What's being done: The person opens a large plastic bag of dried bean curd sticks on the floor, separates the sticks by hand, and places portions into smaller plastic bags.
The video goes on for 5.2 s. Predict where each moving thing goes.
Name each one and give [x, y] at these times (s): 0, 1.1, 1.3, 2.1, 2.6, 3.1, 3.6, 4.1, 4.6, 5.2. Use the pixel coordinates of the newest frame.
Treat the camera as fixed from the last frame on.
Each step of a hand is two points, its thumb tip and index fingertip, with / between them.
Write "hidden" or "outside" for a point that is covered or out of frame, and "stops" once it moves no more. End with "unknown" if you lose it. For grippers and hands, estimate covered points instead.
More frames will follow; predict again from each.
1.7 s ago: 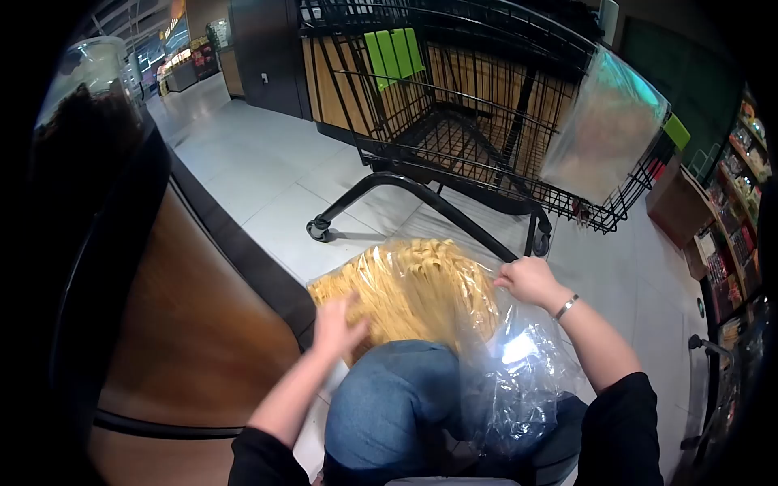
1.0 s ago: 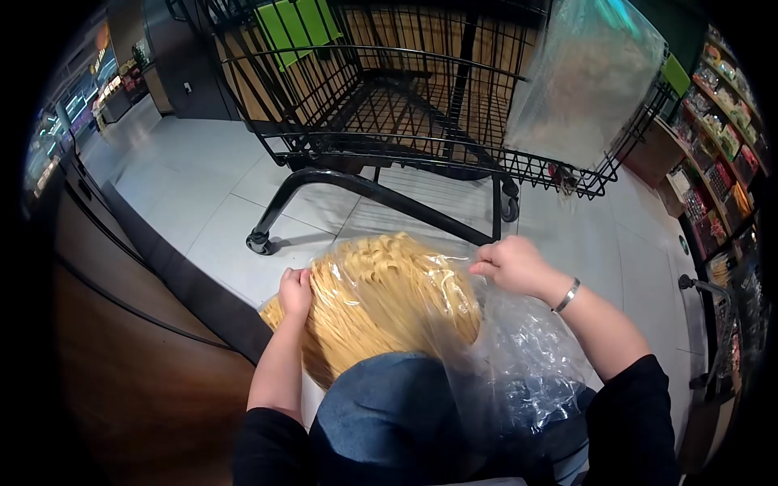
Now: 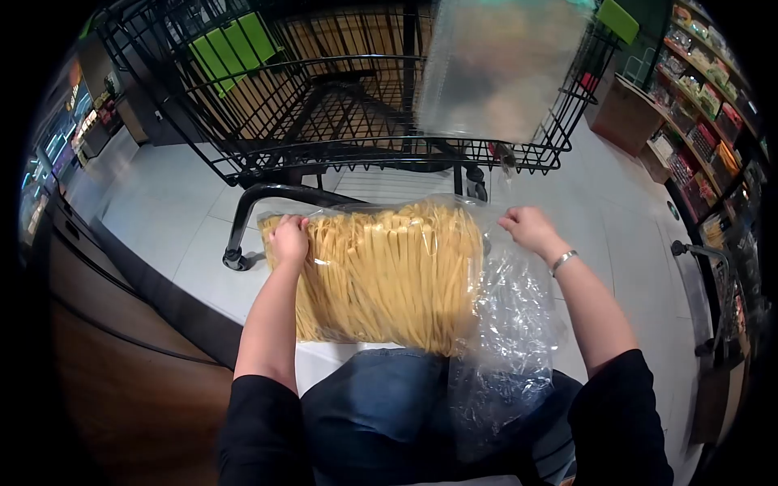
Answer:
small clear plastic bag: hidden outside outside outside [415, 484] outside [430, 481] outside [466, 465] [459, 449]
left hand: [305, 216]/[301, 218] outside outside outside outside/[413, 485] outside outside outside [348, 439]/[365, 405] [409, 452]/[376, 446]
right hand: [501, 218]/[508, 220] outside outside outside outside outside [474, 452]/[456, 410] [618, 483]/[590, 466] [573, 460]/[534, 421] [520, 433]/[499, 393]

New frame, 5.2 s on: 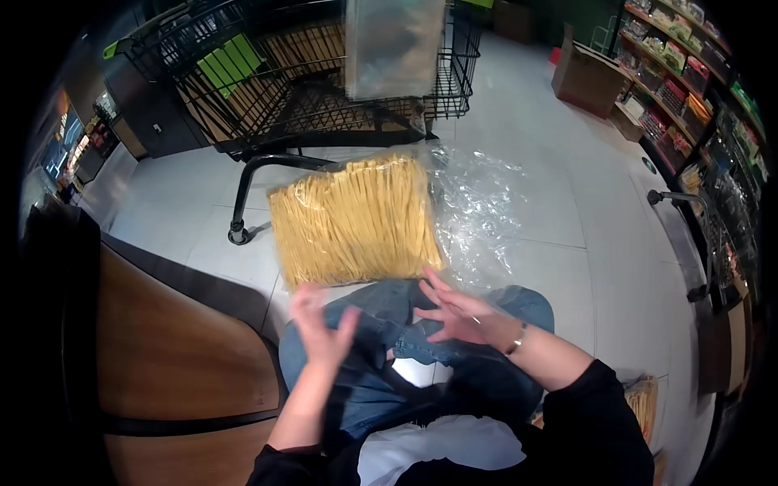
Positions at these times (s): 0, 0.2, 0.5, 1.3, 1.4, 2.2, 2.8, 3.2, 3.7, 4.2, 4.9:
small clear plastic bag: [395, 310] [406, 288] [398, 281] [392, 289] [387, 290] [381, 290] [368, 286] [369, 289] [368, 290] stops
bunch of dried bean curd sticks: hidden hidden hidden hidden hidden hidden hidden hidden [431, 208] [453, 200] [446, 216]
left hand: [354, 308]/[323, 285] [458, 349]/[446, 317] [446, 331]/[437, 315] [389, 325]/[401, 310] [380, 326]/[391, 310] [370, 312]/[389, 291] [367, 316]/[382, 296] [369, 317]/[385, 296] [369, 322]/[383, 302] [368, 327]/[381, 309] [368, 329]/[382, 313]
right hand: [436, 284]/[426, 267] [411, 278]/[412, 263] [408, 276]/[407, 259] [496, 248]/[505, 245] [495, 236]/[496, 237] [491, 228]/[484, 209] [416, 188]/[427, 184] [411, 200]/[419, 197] [418, 220]/[420, 216] [445, 202]/[447, 200] [436, 253]/[441, 227]

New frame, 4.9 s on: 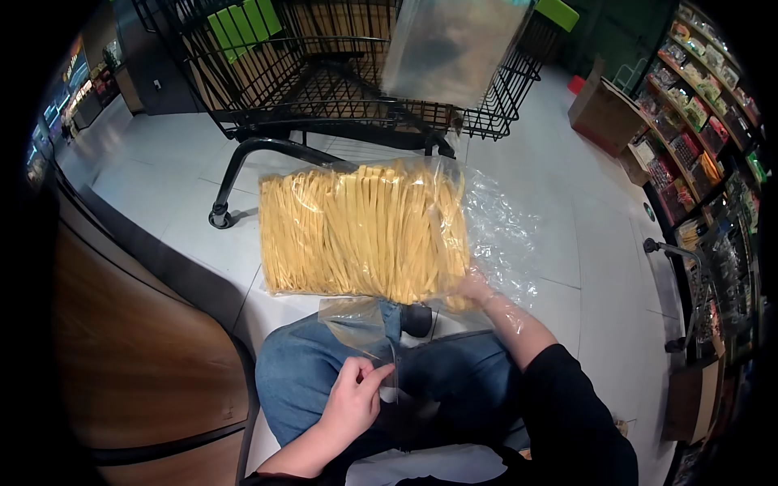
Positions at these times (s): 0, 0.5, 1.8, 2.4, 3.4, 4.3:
small clear plastic bag: [363, 329] [363, 330] [369, 336] [374, 317] stops
bunch of dried bean curd sticks: [457, 243] [462, 243] [489, 258] [475, 272] [667, 212] [578, 253]
left hand: [371, 378]/[390, 365] [370, 390]/[385, 376] [391, 404]/[409, 391] [472, 303]/[464, 309] [431, 299]/[428, 302] [455, 298]/[455, 304]
right hand: [441, 282]/[449, 254] [460, 283]/[457, 272] [493, 294]/[493, 291] [480, 305]/[478, 309] [717, 234]/[716, 229] [544, 278]/[542, 275]

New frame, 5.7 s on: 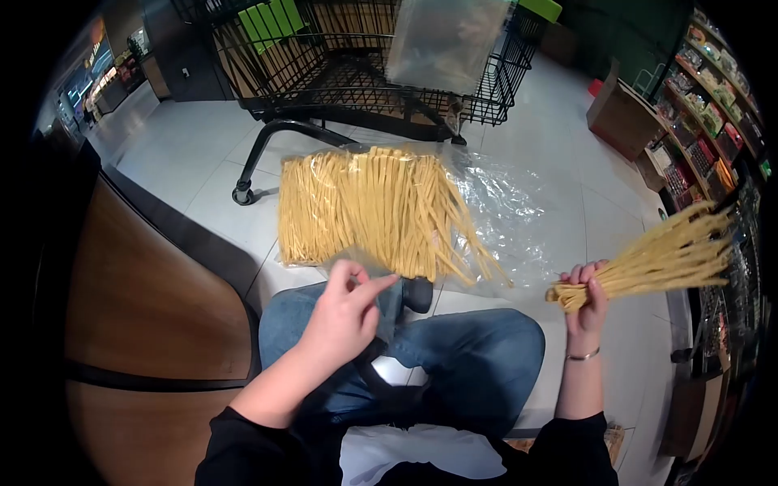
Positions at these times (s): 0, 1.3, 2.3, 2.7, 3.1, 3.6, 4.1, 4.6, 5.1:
small clear plastic bag: [371, 286] [388, 291] [444, 277] [444, 245] [445, 229] [429, 222] [402, 218] [339, 284] [334, 304]
bunch of dried bean curd sticks: [644, 261] [590, 254] [511, 161] [499, 145] [480, 166] [427, 274] [420, 261] [391, 229] [374, 216]
left hand: [368, 302]/[388, 275] [433, 316]/[427, 312] [462, 240]/[455, 233] [460, 174]/[451, 169] [457, 148]/[451, 138] [424, 106]/[425, 98] [392, 139]/[392, 122] [305, 208]/[290, 196] [295, 221]/[277, 216]
right hand: [591, 277]/[595, 262] [451, 292]/[462, 269] [478, 226]/[477, 200] [471, 187]/[468, 164] [482, 148]/[496, 100] [612, 143]/[583, 112] [581, 241]/[574, 242] [520, 238]/[505, 234] [449, 242]/[444, 237]

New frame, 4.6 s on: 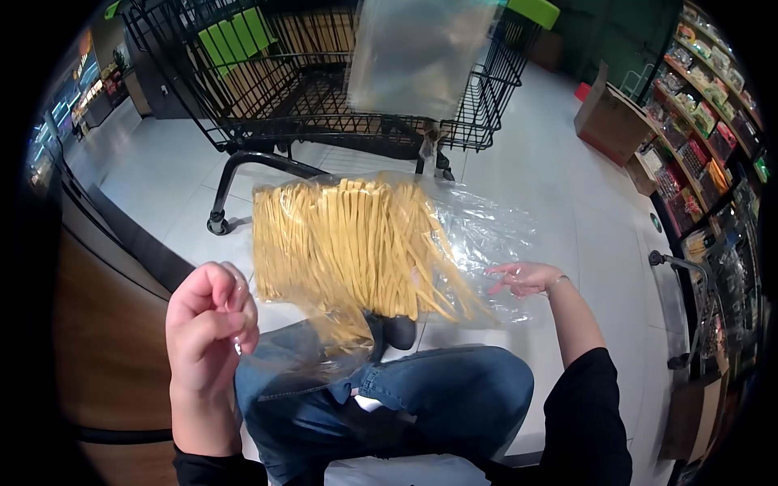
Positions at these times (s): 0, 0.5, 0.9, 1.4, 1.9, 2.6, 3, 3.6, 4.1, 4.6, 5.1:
small clear plastic bag: [310, 340] [297, 327] [299, 344] [309, 376] [301, 387] [387, 436] [417, 435] [406, 428] [404, 426] [403, 426] [410, 408]
bunch of dried bean curd sticks: [340, 333] [325, 306] [322, 330] [328, 372] [313, 390] [387, 440] [398, 442] [376, 438] hidden hidden hidden
bunch of dried bean curd sticks: hidden [426, 254] [449, 233] [458, 298] [451, 303] [705, 427] [682, 468] [561, 357] [425, 428] [404, 423] [404, 420]
left hand: [237, 316]/[218, 303] [234, 321]/[215, 314] [246, 342]/[225, 330] [258, 374]/[239, 364] [260, 384]/[241, 375] [445, 401]/[450, 391] [445, 401]/[438, 397] [425, 383]/[417, 377] [420, 382]/[415, 378] [417, 379]/[412, 374] [417, 373]/[412, 371]
right hand: [507, 278]/[491, 273] [431, 279]/[426, 272] [473, 250]/[480, 246] [491, 320]/[501, 308] [498, 336]/[497, 325] unknown

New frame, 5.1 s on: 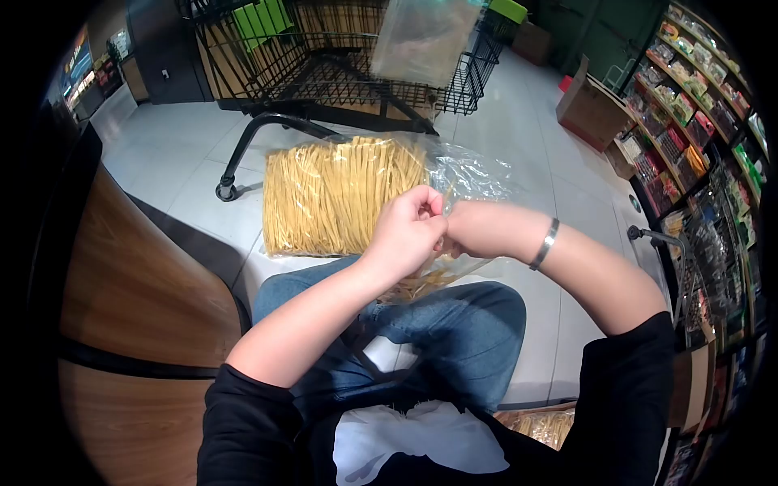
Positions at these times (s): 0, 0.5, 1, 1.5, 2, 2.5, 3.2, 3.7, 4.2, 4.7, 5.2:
small clear plastic bag: [432, 270] [436, 241] [380, 140] [393, 200] [433, 174] [468, 237] [421, 261] [418, 268] [401, 241] [409, 259] [409, 254]
bunch of dried bean curd sticks: hidden hidden [377, 195] [390, 222] [431, 197] [451, 256] [414, 266] [411, 269] [397, 243] [404, 252] [403, 249]
bunch of dried bean curd sticks: [428, 277] [429, 255] [388, 191] [400, 217] [439, 193] [457, 254] [422, 263] [418, 268] [401, 241] [408, 250] [408, 247]
left hand: [439, 220]/[436, 214] [424, 188]/[421, 176] [419, 2]/outside [169, 13]/outside [417, 155]/[386, 93] [450, 267]/[434, 222] [441, 268]/[420, 236] [430, 271]/[414, 248] [391, 259]/[375, 248] [399, 265]/[384, 253] [396, 263]/[382, 249]
right hand: [460, 246]/[461, 247] [475, 215]/[455, 224] [461, 168]/[456, 102] [434, 89]/[418, 90] [510, 126]/[500, 124] [591, 150]/[580, 133] [436, 256]/[434, 253] [437, 271]/[438, 263] [435, 108]/[439, 103] [433, 99]/[438, 102] [444, 107]/[448, 107]

